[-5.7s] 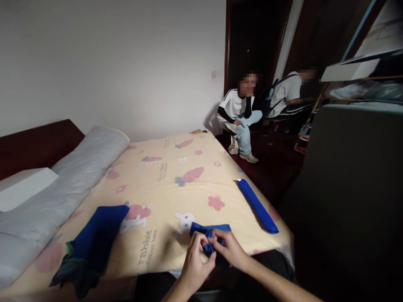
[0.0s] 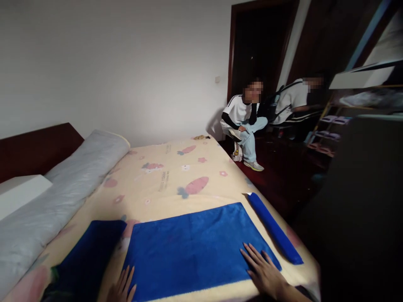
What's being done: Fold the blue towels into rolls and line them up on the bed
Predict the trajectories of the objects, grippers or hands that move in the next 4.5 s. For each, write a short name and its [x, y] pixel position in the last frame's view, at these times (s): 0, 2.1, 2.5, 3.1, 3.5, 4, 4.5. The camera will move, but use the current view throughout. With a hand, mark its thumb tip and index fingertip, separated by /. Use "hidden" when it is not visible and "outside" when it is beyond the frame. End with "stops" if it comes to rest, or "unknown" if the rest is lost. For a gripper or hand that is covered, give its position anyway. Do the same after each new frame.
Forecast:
left hand: [131, 284]/[134, 267] [146, 265]/[136, 256] [193, 253]/[192, 237] [173, 243]/[174, 229] [171, 232]/[170, 222] [148, 232]/[143, 224] [193, 230]/[195, 218]
right hand: [248, 269]/[239, 250] [249, 255]/[250, 240] [199, 254]/[195, 239] [209, 238]/[207, 225] [213, 224]/[213, 214] [233, 216]/[236, 207] [195, 232]/[190, 218]

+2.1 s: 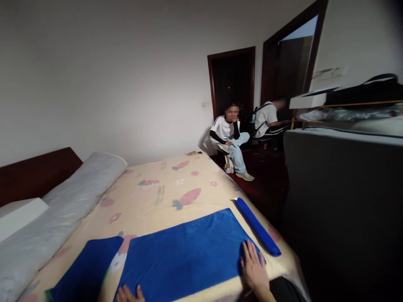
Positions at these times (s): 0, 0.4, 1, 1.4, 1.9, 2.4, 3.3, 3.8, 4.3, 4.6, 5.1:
left hand: [142, 278]/[132, 271] [187, 261]/[187, 246] [169, 253]/[169, 239] [167, 244]/[165, 234] [145, 246]/[140, 239] [188, 240]/[189, 227] [159, 244]/[160, 232] [142, 247]/[135, 242] [181, 243]/[183, 229] [184, 246]/[186, 230] [161, 248]/[162, 236]
right hand: [238, 256]/[239, 243] [193, 260]/[189, 247] [202, 244]/[200, 232] [206, 231]/[206, 222] [224, 222]/[227, 214] [189, 240]/[184, 228] [215, 228]/[213, 218] [226, 223]/[227, 214] [193, 238]/[187, 227] [191, 242]/[186, 230] [216, 231]/[213, 220]

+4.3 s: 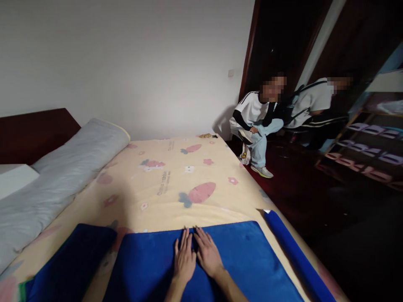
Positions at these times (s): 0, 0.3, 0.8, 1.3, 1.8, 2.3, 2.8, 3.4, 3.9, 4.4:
left hand: [186, 252]/[190, 234] [190, 255]/[193, 235] [161, 252]/[164, 236] [135, 252]/[133, 241] [185, 251]/[191, 234] [183, 254]/[189, 234] [141, 249]/[136, 237] [181, 258]/[183, 238] [163, 280]/[169, 254] unknown
right hand: [203, 250]/[196, 234] [199, 253]/[193, 235] [233, 246]/[230, 229] [249, 242]/[249, 228] [207, 252]/[200, 236] [208, 252]/[204, 235] [247, 238]/[247, 225] [214, 256]/[209, 239] [233, 270]/[228, 251] [252, 274]/[250, 255]

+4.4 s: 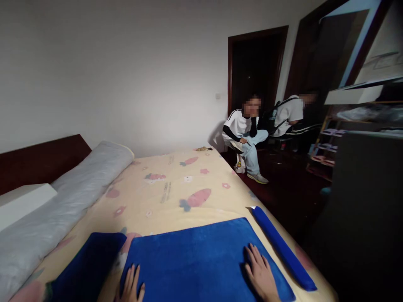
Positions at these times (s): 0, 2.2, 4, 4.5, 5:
right hand: [245, 263]/[244, 248] [191, 291]/[189, 279] [244, 241]/[242, 246] [256, 220]/[253, 222] [247, 208]/[248, 205]

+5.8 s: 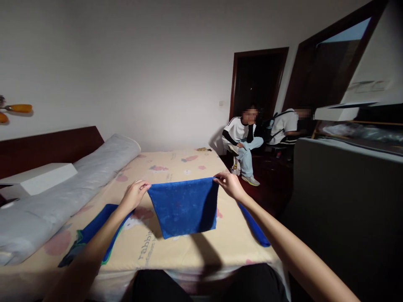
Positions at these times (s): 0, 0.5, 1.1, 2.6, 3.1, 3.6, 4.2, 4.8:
blue towel: [185, 206] [188, 213] [185, 200] [190, 222] [191, 223] [192, 232] stops
left hand: [152, 186]/[150, 188] [152, 191]/[151, 196] [160, 174]/[157, 183] [168, 246]/[166, 256] unknown
right hand: [210, 179]/[213, 180] [214, 184]/[222, 191] [205, 171]/[209, 177] [214, 241]/[216, 247] [214, 244]/[217, 252] [219, 247]/[217, 249] [196, 251]/[196, 238] [194, 242]/[191, 230]

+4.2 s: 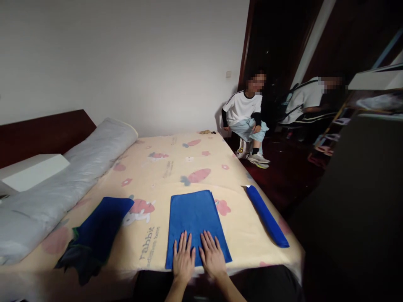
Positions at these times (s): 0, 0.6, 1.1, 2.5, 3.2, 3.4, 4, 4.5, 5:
left hand: [190, 248]/[190, 233] [188, 239]/[189, 225] [190, 241]/[192, 226] [184, 221]/[186, 210] [187, 208]/[189, 198] [182, 204]/[179, 195] [188, 202]/[187, 193] [179, 202]/[177, 194] [194, 222]/[195, 209]
right hand: [201, 247]/[201, 233] [199, 239]/[195, 225] [194, 241]/[191, 228] [198, 226]/[195, 215] [192, 211]/[188, 202] [198, 203]/[198, 195] [198, 199]/[198, 191] [206, 199]/[208, 189] [197, 217]/[194, 208]

